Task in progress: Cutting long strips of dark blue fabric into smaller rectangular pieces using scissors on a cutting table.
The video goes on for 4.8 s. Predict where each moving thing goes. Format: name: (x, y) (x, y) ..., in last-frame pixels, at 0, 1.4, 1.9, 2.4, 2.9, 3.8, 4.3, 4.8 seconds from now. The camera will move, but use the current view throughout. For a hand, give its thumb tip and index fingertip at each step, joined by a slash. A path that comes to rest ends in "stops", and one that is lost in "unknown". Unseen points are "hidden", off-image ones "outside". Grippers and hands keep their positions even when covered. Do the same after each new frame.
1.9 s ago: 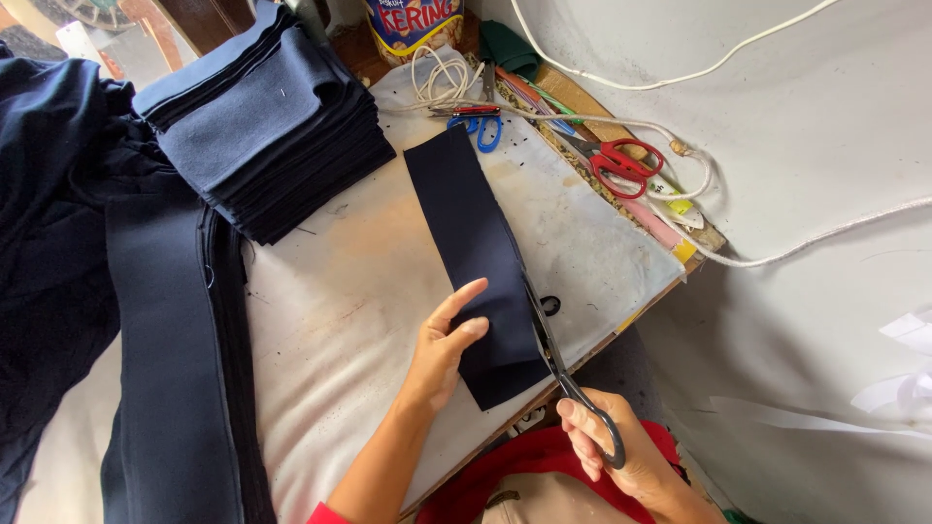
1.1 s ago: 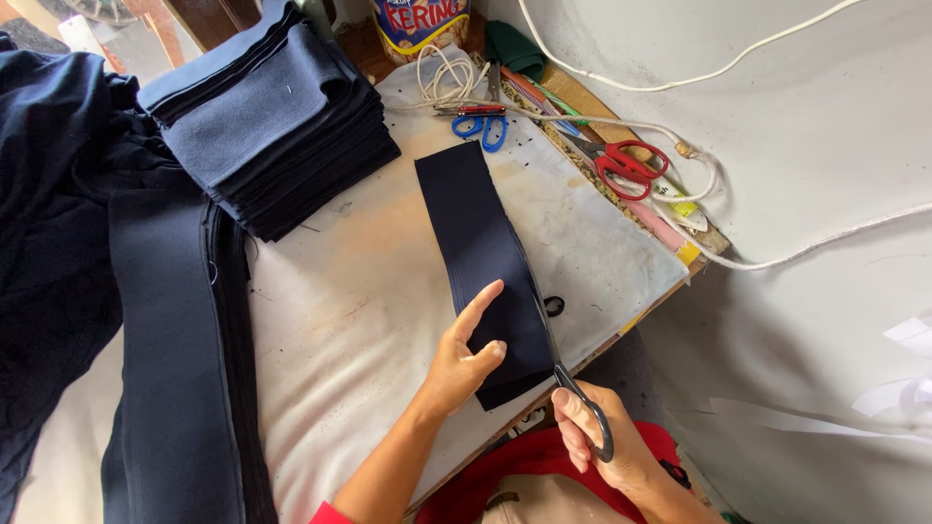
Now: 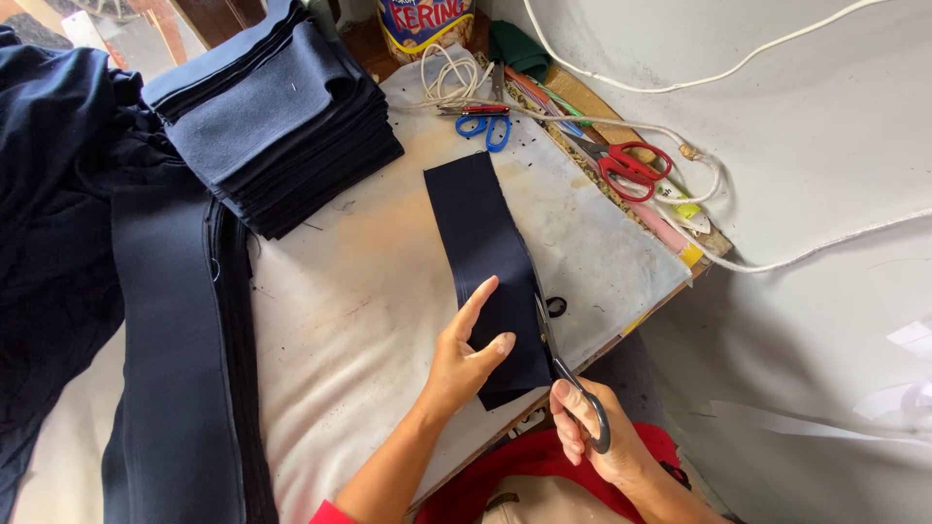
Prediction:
dark blue fabric piece: (491, 274) (505, 299) (505, 300) (512, 316) (512, 317) (516, 329) (513, 332) (520, 338)
right hand: (555, 381)/(555, 414) (572, 393)/(556, 422) (555, 399)/(562, 431) (575, 388)/(551, 415) (559, 389)/(562, 422) (569, 390)/(561, 422) (559, 404)/(569, 431) (572, 386)/(558, 415)

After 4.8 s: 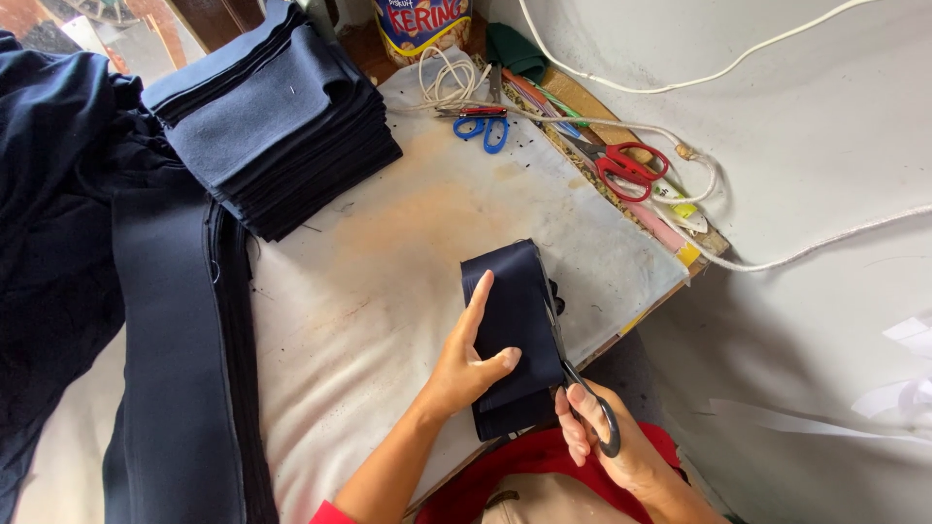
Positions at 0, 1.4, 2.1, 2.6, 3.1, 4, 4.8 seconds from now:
dark blue fabric piece: (518, 338) (516, 344) (521, 347) (521, 345) (496, 331) (451, 320) (425, 289)
large black tailor's scissors: (566, 367) (562, 371) (562, 368) (560, 366) (583, 319) (591, 201) (591, 201)
thin curled fabric trimming: (558, 301) (558, 301) (558, 301) (558, 301) (558, 301) (538, 483) hidden
left hand: (511, 349)/(489, 276) (501, 329)/(484, 275) (506, 347)/(489, 276) (504, 344)/(485, 273) (470, 309)/(435, 253) (392, 270)/(364, 232) (366, 263)/(412, 245)
right hand: (571, 384)/(557, 414) (555, 396)/(563, 425) (567, 388)/(558, 414) (551, 390)/(565, 419) (584, 356)/(575, 363) (570, 359)/(559, 351) (461, 300)/(446, 259)

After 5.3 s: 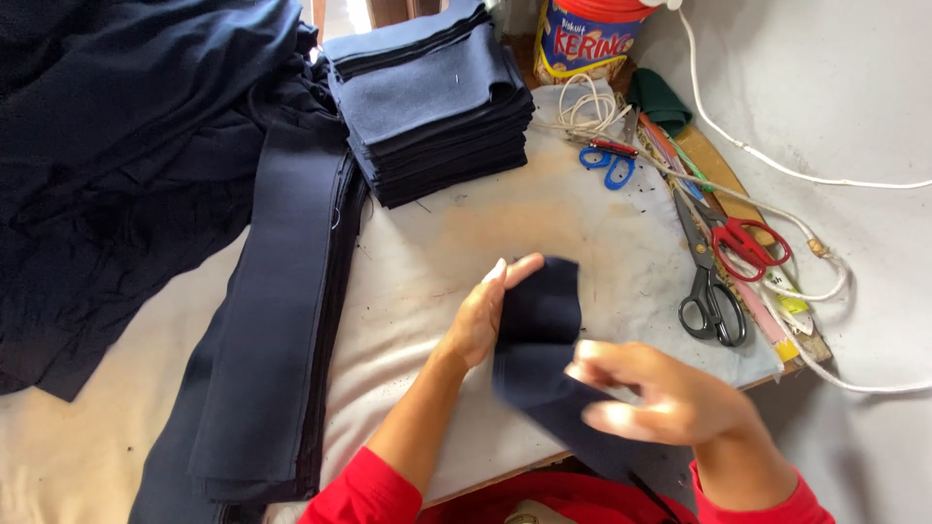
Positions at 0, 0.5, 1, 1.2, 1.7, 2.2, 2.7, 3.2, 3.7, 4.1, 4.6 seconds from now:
dark blue fabric piece: (542, 357) (525, 317) (518, 314) (521, 319) stops
left hand: (498, 266)/(533, 259) (498, 280)/(511, 248) (502, 256)/(497, 226) (499, 259)/(508, 227) (499, 260)/(512, 231) (494, 260)/(511, 232) (501, 253)/(510, 238) (496, 250)/(508, 238) (495, 248)/(505, 238) (509, 259)/(508, 247) (502, 251)/(499, 238)
right hand: (581, 399)/(583, 383) (508, 262)/(500, 261) (518, 265)/(510, 252) (518, 255)/(518, 238) (518, 246)/(524, 245) (519, 248)/(523, 245) (526, 249)/(532, 249) (550, 248)/(551, 251) (547, 248)/(546, 241) (541, 261)/(539, 250) (543, 260)/(541, 237)

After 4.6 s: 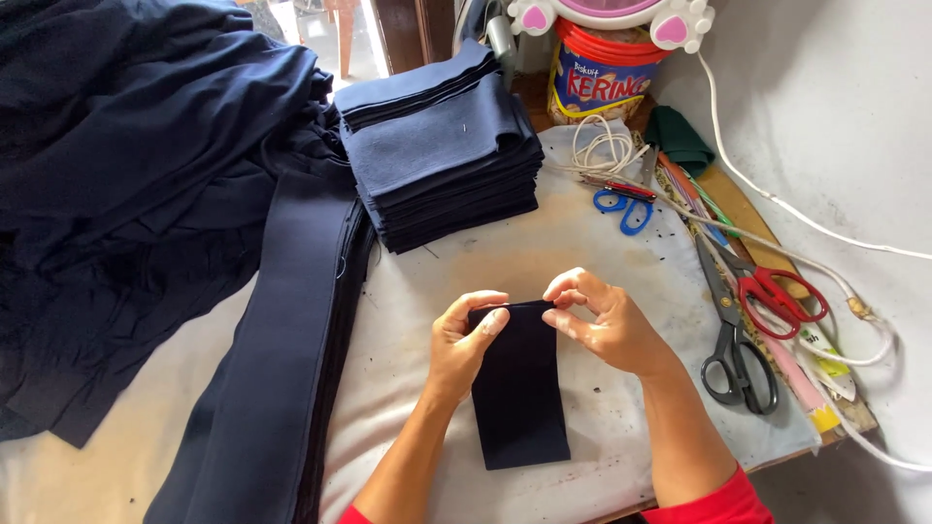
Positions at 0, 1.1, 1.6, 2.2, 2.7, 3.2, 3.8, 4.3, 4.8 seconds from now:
dark blue fabric piece: (518, 384) (520, 384) (520, 393) (506, 337) (490, 330) (483, 322) (486, 316) (479, 315) (498, 321)
left hand: (505, 307)/(503, 293) (502, 306)/(502, 295) (524, 321)/(523, 310) (433, 284)/(436, 290) (411, 281)/(410, 285) (400, 281)/(399, 286) (401, 285)/(402, 289) (403, 287)/(401, 288) (438, 294)/(429, 286)
right hand: (548, 317)/(546, 293) (552, 305)/(549, 300) (538, 321)/(537, 302) (556, 295)/(552, 287) (552, 334)/(563, 327) (557, 315)/(560, 311) (557, 298)/(554, 288) (513, 359)/(536, 300) (547, 335)/(562, 294)

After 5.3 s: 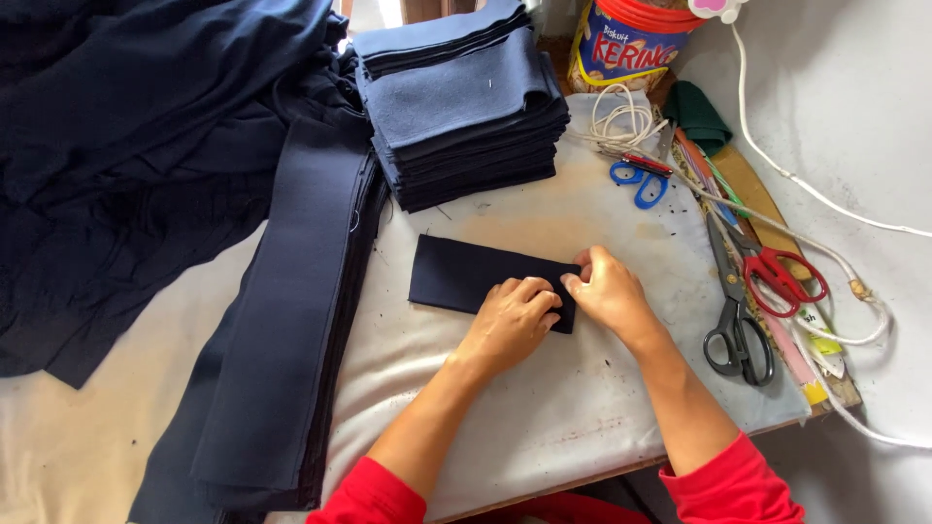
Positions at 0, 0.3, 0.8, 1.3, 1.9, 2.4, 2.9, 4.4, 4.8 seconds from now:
dark blue fabric piece: (485, 278) (484, 280) (480, 280) (488, 285) (487, 285) (486, 286) (492, 292) stops
large black tailor's scissors: (732, 298) (732, 298) (732, 298) (732, 298) (732, 298) (732, 298) (732, 298) (639, 393) (635, 388)
left hand: (554, 318)/(553, 304) (554, 316)/(553, 265) (556, 311)/(555, 288) (564, 319)/(565, 310) (570, 315)/(573, 311) (571, 315)/(570, 313) (576, 326)/(577, 316) (577, 338)/(580, 327) (578, 345)/(585, 335)
right hand: (565, 282)/(580, 267) (568, 277)/(574, 261) (567, 306)/(570, 291) (647, 327)/(654, 310) (691, 339)/(704, 324) (579, 321)/(579, 317) (610, 320)/(605, 308) (611, 474)/(656, 438) (607, 458)/(661, 431)

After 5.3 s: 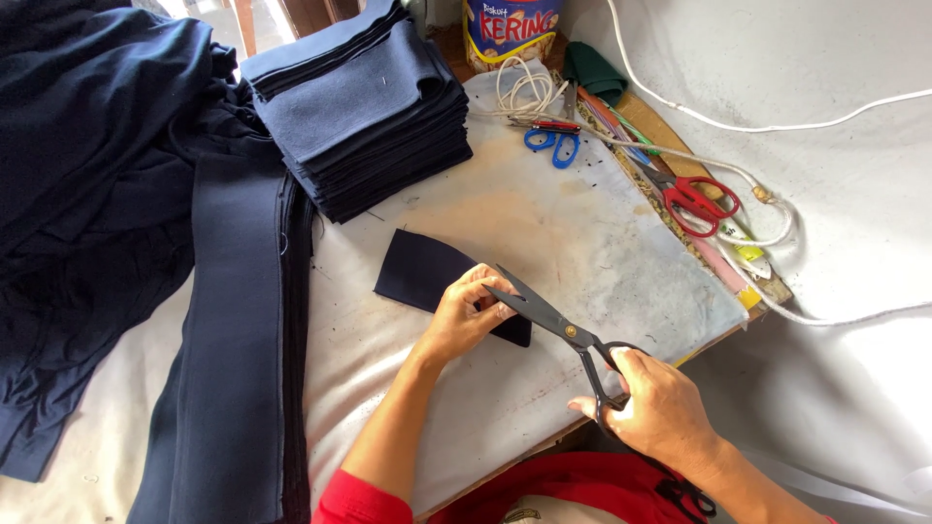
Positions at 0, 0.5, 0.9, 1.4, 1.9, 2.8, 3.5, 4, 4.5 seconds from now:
dark blue fabric piece: (437, 278) (437, 278) (440, 279) (430, 279) (463, 159) (306, 45) hidden hidden hidden
large black tailor's scissors: (574, 335) (573, 335) (633, 289) (670, 239) stops
left hand: (515, 307)/(518, 299) (518, 306)/(520, 298) (516, 299)/(518, 294) (503, 283)/(506, 276) (441, 252)/(431, 233) (452, 251)/(449, 236) (517, 265)/(500, 240) (518, 278)/(501, 255) (503, 281)/(494, 256)
right hand: (574, 406)/(613, 367) (585, 386)/(626, 386) (630, 332)/(658, 331) (552, 320)/(553, 281) (481, 100)/(481, 104) (386, 7)/outside (267, 352)/(265, 349) (248, 409)/(245, 431) (250, 408)/(252, 410)

